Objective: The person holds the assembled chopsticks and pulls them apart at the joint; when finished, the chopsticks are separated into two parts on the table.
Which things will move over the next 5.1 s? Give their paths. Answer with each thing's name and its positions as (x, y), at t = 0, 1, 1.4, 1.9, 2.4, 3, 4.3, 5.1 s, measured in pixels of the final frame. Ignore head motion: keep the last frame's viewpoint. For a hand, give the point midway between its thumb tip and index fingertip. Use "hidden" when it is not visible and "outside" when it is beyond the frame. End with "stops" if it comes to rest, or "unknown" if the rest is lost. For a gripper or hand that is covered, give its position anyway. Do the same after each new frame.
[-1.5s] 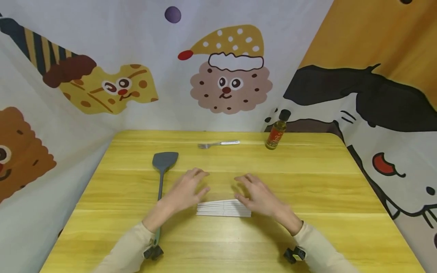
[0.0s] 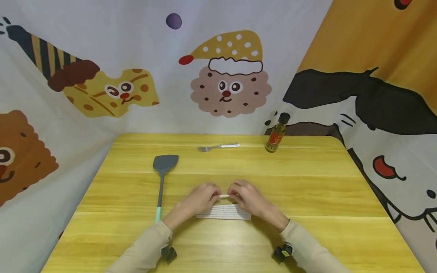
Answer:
white chopstick tip half: (219, 196) (185, 178) (193, 169) (202, 156) (210, 150) (212, 154) (208, 156) (208, 156)
white chopstick handle half: (227, 196) (259, 176) (255, 172) (249, 153) (241, 150) (237, 156) stops
left hand: (221, 199) (186, 179) (193, 170) (201, 156) (210, 150) (213, 156) (209, 198) (216, 205)
right hand: (230, 197) (256, 180) (257, 172) (250, 154) (243, 150) (238, 156) (241, 198) (232, 204)

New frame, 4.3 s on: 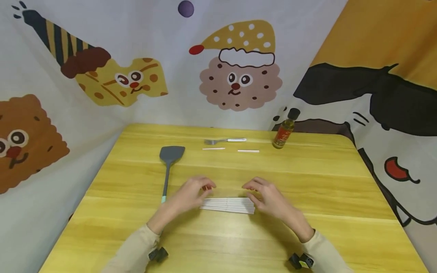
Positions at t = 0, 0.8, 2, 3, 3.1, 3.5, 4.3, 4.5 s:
white chopstick tip half: (215, 199) (222, 198) (226, 190) (207, 170) (206, 168) (198, 160) (217, 154) (218, 154)
white chopstick handle half: (239, 199) (234, 198) (235, 190) (278, 174) (283, 173) (262, 159) (247, 155) (246, 153)
left hand: (215, 191) (221, 199) (223, 192) unknown
right hand: (247, 192) (237, 198) (239, 191) unknown

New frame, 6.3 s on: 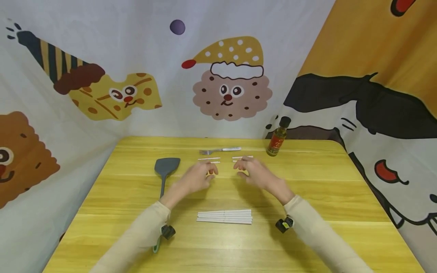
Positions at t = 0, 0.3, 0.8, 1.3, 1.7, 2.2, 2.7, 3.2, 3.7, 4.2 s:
white chopstick tip half: (212, 212) (212, 212) (212, 212) (219, 210) (220, 204) (220, 197) (222, 197) (223, 199) (177, 171) (195, 169)
white chopstick handle half: (238, 211) (238, 211) (238, 211) (230, 210) (229, 204) (230, 197) (232, 197) (235, 200) (282, 183) (260, 173)
left hand: (217, 177) (219, 190) (220, 209) (218, 211) (219, 206) (220, 200) (221, 198) (222, 200) (178, 174) (194, 170)
right hand: (237, 172) (233, 185) (232, 207) (232, 211) (231, 205) (232, 199) (236, 198) (239, 202) (284, 186) (264, 175)

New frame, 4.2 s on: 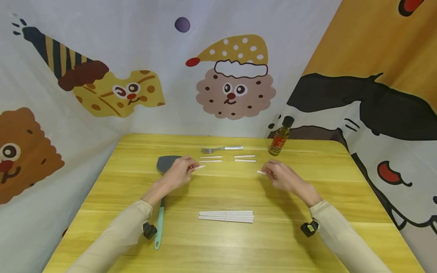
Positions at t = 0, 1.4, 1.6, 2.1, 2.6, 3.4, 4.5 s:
white chopstick tip half: (198, 168) (215, 164) stops
white chopstick handle half: (263, 173) (240, 163) stops
white chopstick tip half: (212, 212) (212, 212) (212, 212) (212, 212) (212, 212) (212, 212) (220, 204)
white chopstick handle half: (240, 212) (240, 212) (240, 212) (240, 212) (240, 212) (240, 212) (229, 204)
left hand: (197, 169) (214, 165) (214, 166) (214, 164) (217, 178) (223, 207) (220, 207)
right hand: (266, 174) (244, 165) (244, 165) (243, 163) (238, 172) (231, 207) (231, 205)

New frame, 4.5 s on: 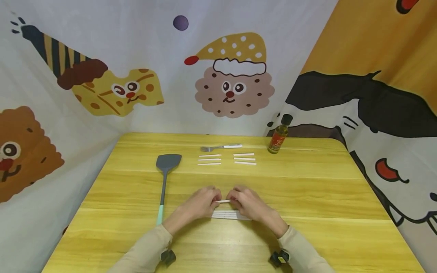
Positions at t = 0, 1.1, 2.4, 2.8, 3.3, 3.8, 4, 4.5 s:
white chopstick tip half: (219, 202) (160, 173) (211, 167) (214, 168) (215, 167) (215, 168) (214, 168) (211, 168)
white chopstick handle half: (228, 201) (274, 179) (244, 164) (240, 167) stops
left hand: (219, 205) (161, 179) (210, 168) (213, 169) (214, 168) (215, 168) (214, 169) (211, 170)
right hand: (230, 202) (275, 182) (248, 165) (242, 168) stops

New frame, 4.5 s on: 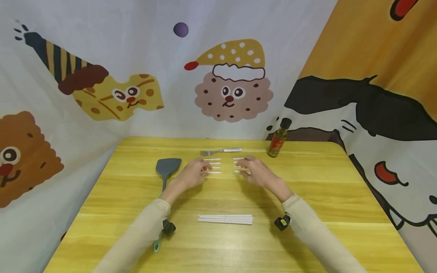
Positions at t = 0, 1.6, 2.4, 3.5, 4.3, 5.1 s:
white chopstick tip half: (212, 216) (222, 211) (193, 189) (211, 175) stops
white chopstick handle half: (238, 215) (228, 211) (255, 184) (242, 175) stops
left hand: (211, 173) (219, 213) (193, 193) (210, 176) (213, 179) (213, 183)
right hand: (239, 170) (230, 211) (255, 186) (246, 175) (244, 178) (241, 181)

